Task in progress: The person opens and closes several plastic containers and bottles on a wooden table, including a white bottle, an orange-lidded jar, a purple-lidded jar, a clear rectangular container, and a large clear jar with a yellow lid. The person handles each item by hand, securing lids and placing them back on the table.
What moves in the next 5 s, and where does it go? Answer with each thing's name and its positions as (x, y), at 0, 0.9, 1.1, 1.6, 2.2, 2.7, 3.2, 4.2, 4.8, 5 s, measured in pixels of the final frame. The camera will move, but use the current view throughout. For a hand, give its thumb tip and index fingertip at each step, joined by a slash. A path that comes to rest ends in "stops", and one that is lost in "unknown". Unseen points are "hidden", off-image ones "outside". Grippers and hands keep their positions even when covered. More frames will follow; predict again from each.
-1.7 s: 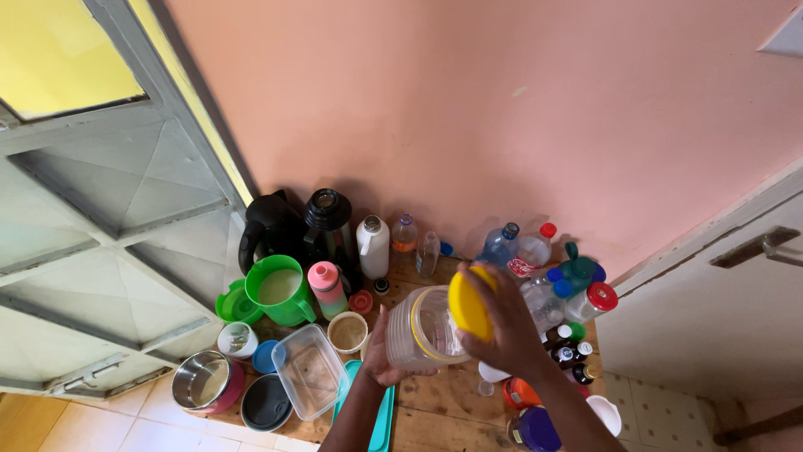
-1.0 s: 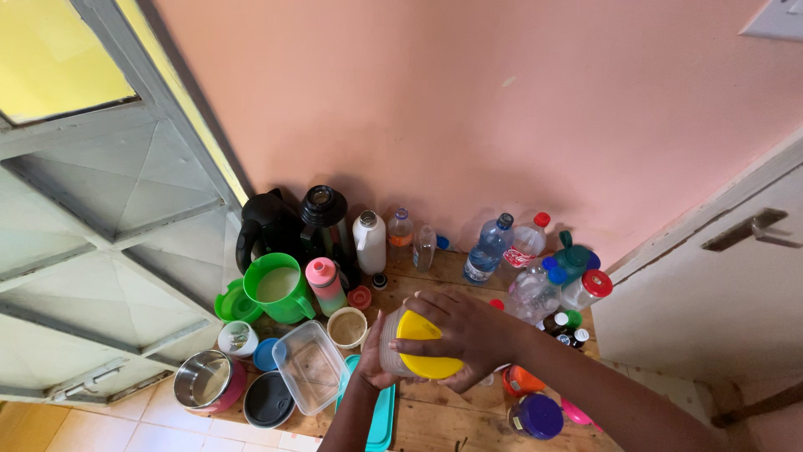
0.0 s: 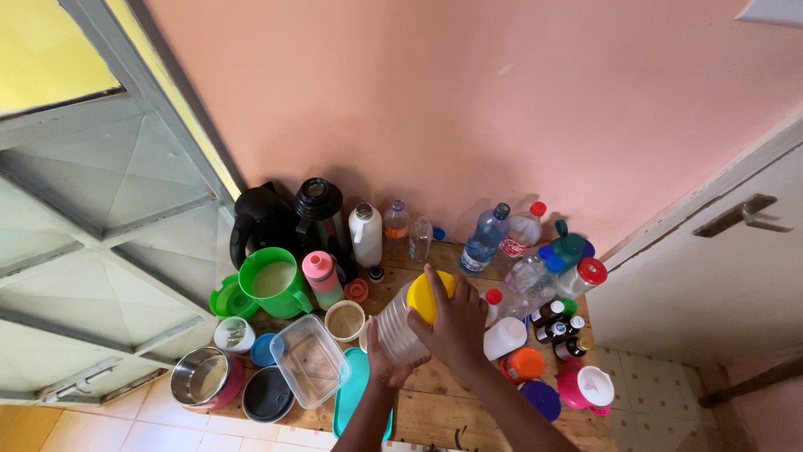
large clear plastic jar: (404, 324) (404, 329) (400, 329) (401, 323) (407, 322) (400, 321) (397, 339) (408, 315) (400, 339) (398, 339)
yellow jar lid: (430, 296) (425, 325) (423, 325) (422, 309) (441, 287) (426, 308) (415, 345) (423, 284) (419, 351) (416, 349)
left hand: (368, 320)/(406, 311) (374, 304)/(417, 303) (372, 305)/(413, 299) (370, 307)/(409, 297) (370, 318)/(398, 302) (367, 308)/(402, 296) (369, 310)/(405, 303) (374, 313)/(410, 291) (375, 306)/(412, 301) (376, 310)/(407, 304)
right hand: (412, 314)/(430, 266) (431, 364)/(398, 315) (424, 362)/(395, 313) (406, 339)/(403, 284) (415, 296)/(453, 265) (408, 363)/(403, 279) (414, 396)/(384, 348) (393, 306)/(413, 255) (416, 391)/(386, 359) (409, 386)/(385, 352)

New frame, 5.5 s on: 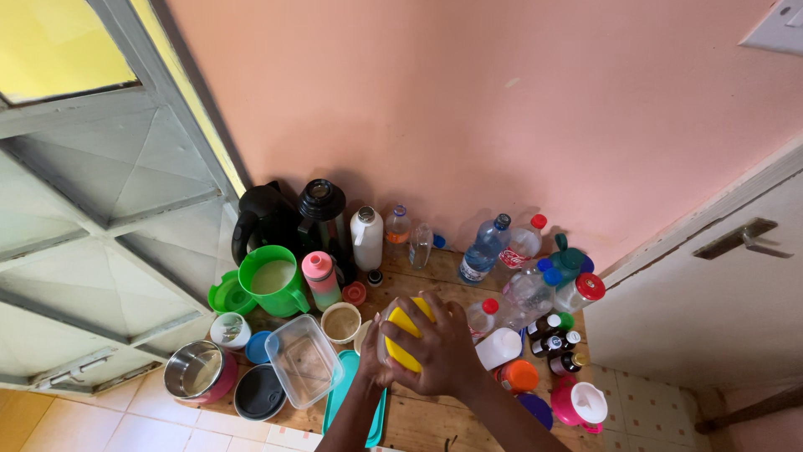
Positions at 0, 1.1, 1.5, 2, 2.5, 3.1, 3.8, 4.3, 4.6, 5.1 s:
large clear plastic jar: (398, 336) (393, 314) (391, 318) (399, 321) (402, 311) (431, 271) (445, 284) (450, 288) stops
yellow jar lid: (409, 333) (422, 315) (416, 315) (429, 310) (435, 293) (450, 255) (458, 269) (464, 272) stops
left hand: (375, 314)/(407, 307) (368, 289)/(405, 285) (369, 293)/(401, 287) (371, 311)/(406, 302) (367, 309)/(395, 298) (420, 283)/(420, 270) (431, 281)/(428, 277) (435, 281)/(434, 279) (435, 284)/(435, 281) (432, 294)/(433, 289)
right hand: (390, 365)/(386, 324) (404, 357)/(399, 303) (405, 351)/(389, 315) (406, 327)/(409, 294) (413, 308)/(425, 268) (428, 270)/(443, 236) (436, 285)/(445, 254) (440, 285)/(452, 259) stops

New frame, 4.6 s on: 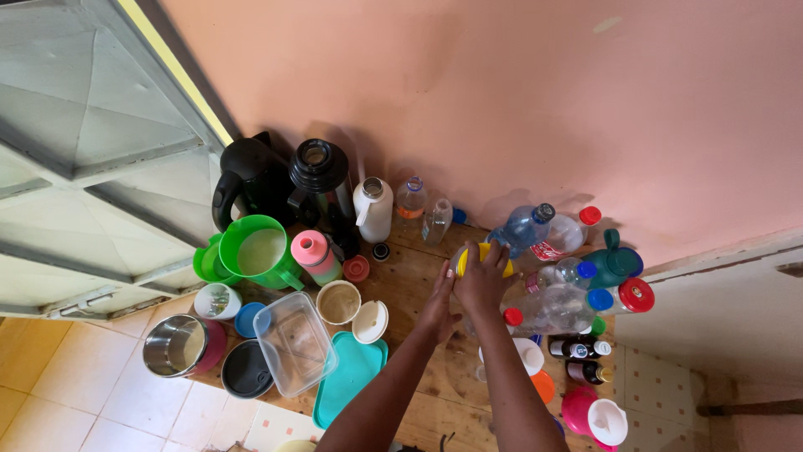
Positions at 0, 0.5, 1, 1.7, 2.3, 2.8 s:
left hand: (448, 272)/(447, 262) (443, 282)/(444, 271) (441, 283)/(445, 272) (366, 305)/(375, 300) (337, 327)/(351, 322) (327, 327)/(354, 321)
right hand: (452, 273)/(472, 243) (450, 272)/(473, 236) (449, 271)/(470, 239) (381, 290)/(393, 279) (355, 286)/(362, 291) (362, 291)/(370, 294)

